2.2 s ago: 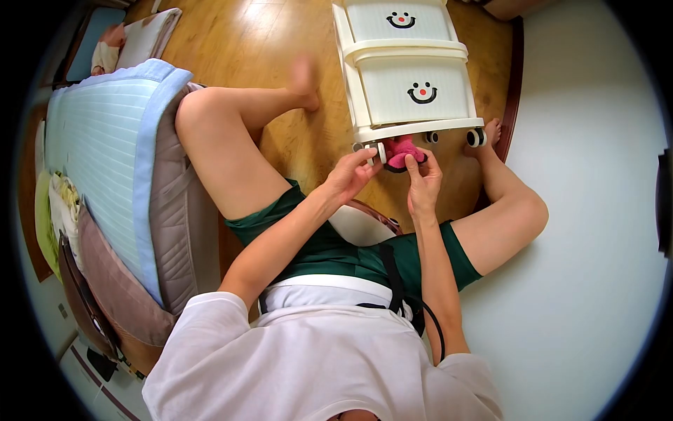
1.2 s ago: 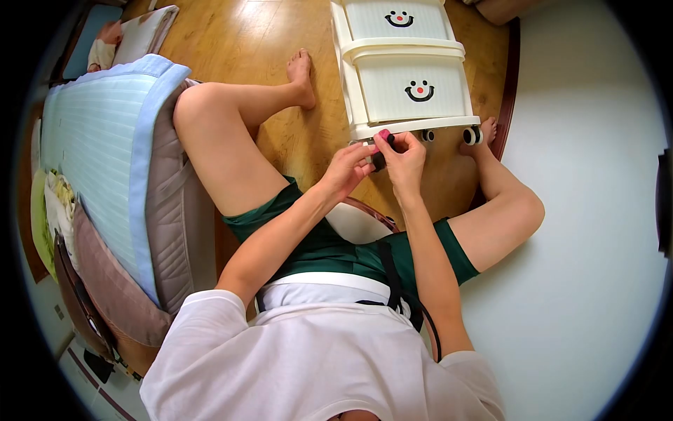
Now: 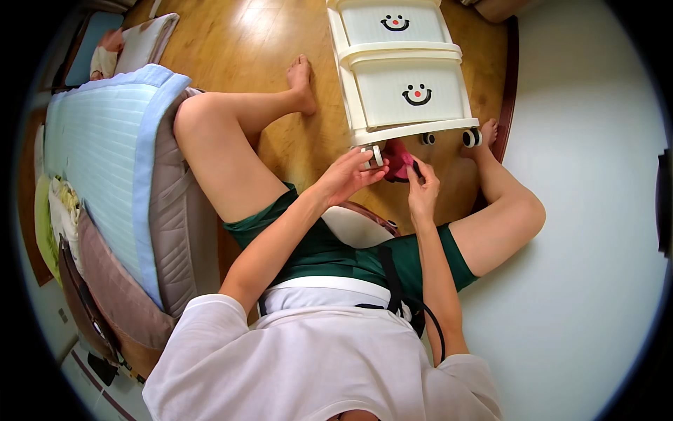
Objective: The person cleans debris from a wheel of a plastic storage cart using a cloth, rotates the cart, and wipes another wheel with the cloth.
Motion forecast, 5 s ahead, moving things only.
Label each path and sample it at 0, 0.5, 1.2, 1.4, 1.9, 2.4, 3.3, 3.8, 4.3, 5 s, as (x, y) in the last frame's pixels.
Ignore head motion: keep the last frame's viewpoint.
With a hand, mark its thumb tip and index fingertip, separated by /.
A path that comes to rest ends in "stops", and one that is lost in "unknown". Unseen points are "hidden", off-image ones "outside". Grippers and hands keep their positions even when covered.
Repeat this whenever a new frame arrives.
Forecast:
pink and dark gray cloth: (399, 162) (393, 165) (378, 157) (378, 156) (378, 160) (382, 161) (391, 159) (384, 153) (383, 152) (389, 163)
right hand: (409, 167)/(410, 157) (404, 160)/(405, 156) (381, 154)/(383, 151) (378, 144)/(382, 149) (382, 151)/(387, 155) (382, 168)/(389, 168) (402, 163)/(404, 155) (379, 164)/(382, 152) (380, 148)/(383, 149) (385, 171)/(388, 167)

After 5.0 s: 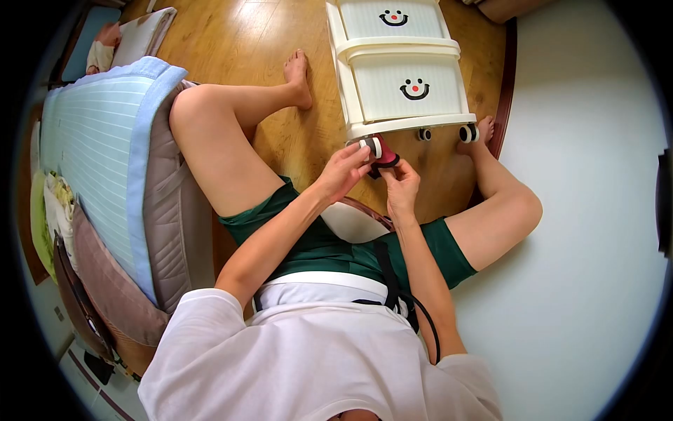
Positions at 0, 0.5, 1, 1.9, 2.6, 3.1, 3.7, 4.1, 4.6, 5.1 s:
white plastic storage cart: (399, 61) (398, 61) (399, 61) (409, 63) (408, 69) (402, 69) (404, 62) (413, 61) (415, 62) (400, 63)
pink and dark gray cloth: (386, 157) (373, 145) (375, 148) (375, 148) (375, 163) (420, 173) (456, 171) (475, 152) (454, 158) (436, 168)
left hand: (366, 149)/(376, 145) (361, 141)/(373, 142) (364, 143)/(374, 143) (361, 140)/(373, 140) (349, 141)/(356, 141) (339, 121)/(342, 124) (365, 76)/(350, 62) (361, 74)/(338, 51) (366, 66)/(360, 67) (384, 64)/(369, 72)
right hand: (382, 165)/(385, 161) (372, 144)/(377, 142) (377, 148)/(380, 143) (371, 152)/(381, 149) (387, 171)/(384, 172) (440, 179)/(436, 175) (484, 159)/(497, 154) (479, 124)/(477, 126) (477, 126)/(468, 129) (465, 138)/(464, 142)

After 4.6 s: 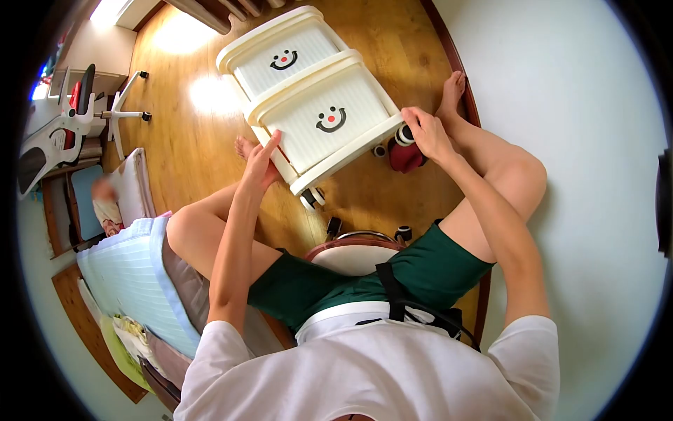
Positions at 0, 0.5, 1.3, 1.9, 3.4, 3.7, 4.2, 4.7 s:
white plastic storage cart: (309, 97) (297, 109) (334, 90) (342, 93) (344, 92) (346, 93) (348, 89) (345, 99)
pink and dark gray cloth: (406, 154) (402, 169) (409, 165) (407, 169) (332, 192) (336, 189) (338, 183) (335, 195)
left hand: (275, 132)/(279, 131) (273, 131)/(273, 143) (391, 94)/(385, 100) (395, 98)/(395, 102) (276, 103)/(289, 107) (279, 104)/(290, 105) (269, 35)/(279, 43) (260, 57)/(266, 58)
right hand: (405, 110)/(406, 115) (410, 124)/(415, 127) (426, 121)/(427, 134) (433, 127)/(430, 141) (337, 158)/(338, 164) (336, 158)/(336, 165) (338, 156)/(337, 173) (343, 170)/(336, 190)

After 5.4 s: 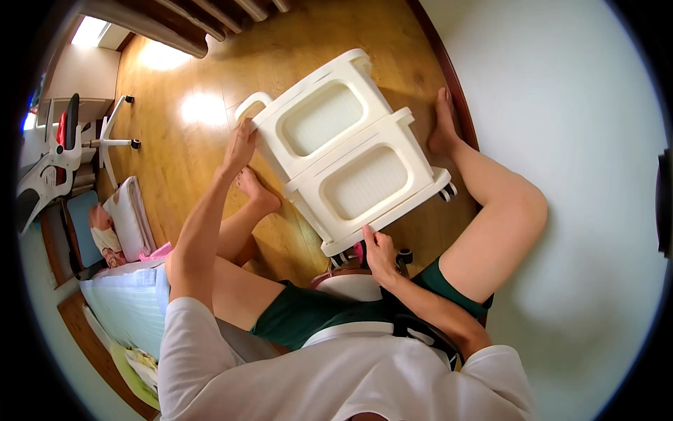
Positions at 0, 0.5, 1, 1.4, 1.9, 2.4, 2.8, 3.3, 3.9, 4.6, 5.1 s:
white plastic storage cart: (343, 155) (313, 175) (308, 176) (308, 173) (337, 145) (354, 138) (332, 136) (312, 147) stops
pink and dark gray cloth: (360, 253) (359, 260) (361, 255) (366, 251) (411, 204) (422, 194) (390, 219) (376, 226) (419, 246) (407, 265) (399, 263)
left hand: (253, 129)/(255, 122) (215, 139)/(225, 118) (221, 119)/(234, 99) (225, 110)/(241, 91) (315, 53)/(324, 36) (350, 52)/(350, 29) (312, 155)/(316, 127) (347, 261)/(354, 258) (394, 249)/(386, 220) (393, 251)/(404, 247) (381, 258)/(396, 247)
right hand: (365, 225)/(368, 247) (361, 227)/(360, 248) (360, 225)/(357, 245) (376, 214)/(363, 227) (434, 162)/(422, 165) (439, 158)/(430, 158) (414, 183)/(400, 184) (403, 198)/(388, 201) (436, 240)/(434, 229) (450, 236)/(447, 231) (406, 240)/(405, 236)

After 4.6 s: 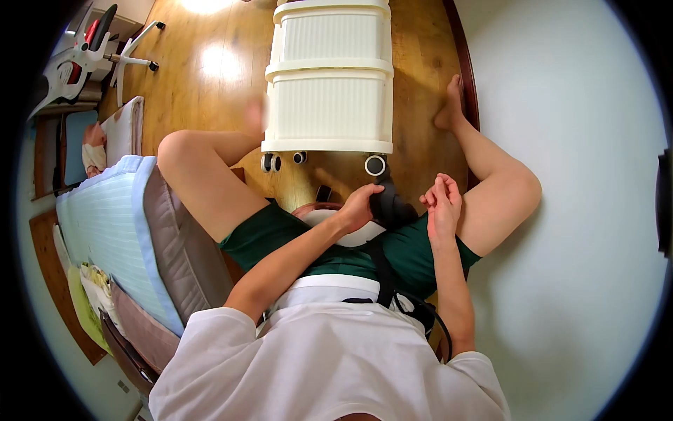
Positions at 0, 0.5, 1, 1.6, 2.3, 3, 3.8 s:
pink and dark gray cloth: (391, 206) (383, 199) (398, 173) (390, 174) (390, 171) (389, 181) (388, 181)
left hand: (379, 188)/(391, 188) (367, 184)/(384, 181) (371, 180)/(360, 158) (379, 170)/(378, 156) stops
right hand: (440, 179)/(437, 175) (395, 175)/(393, 178) (414, 168)/(418, 177) (398, 168)/(400, 159) (390, 166)/(397, 164) stops

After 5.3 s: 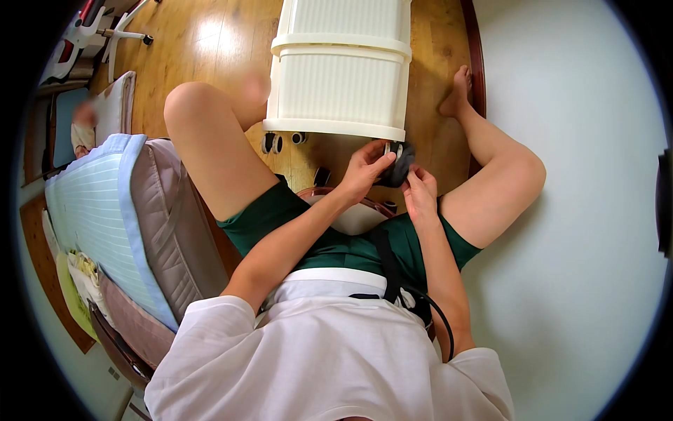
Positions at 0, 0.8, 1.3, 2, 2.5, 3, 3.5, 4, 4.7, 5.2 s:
pink and dark gray cloth: (399, 165) (404, 154) (406, 151) (404, 148) (403, 150) (407, 148) (409, 155) (409, 148) stops
right hand: (410, 163)/(404, 162) (403, 156)/(403, 148) (402, 155)/(403, 146) (402, 156)/(405, 148) (406, 151)/(405, 150) (401, 164)/(406, 151) (416, 161)/(413, 151) (409, 159)/(408, 150) (403, 155)/(401, 147) (405, 161)/(406, 150)

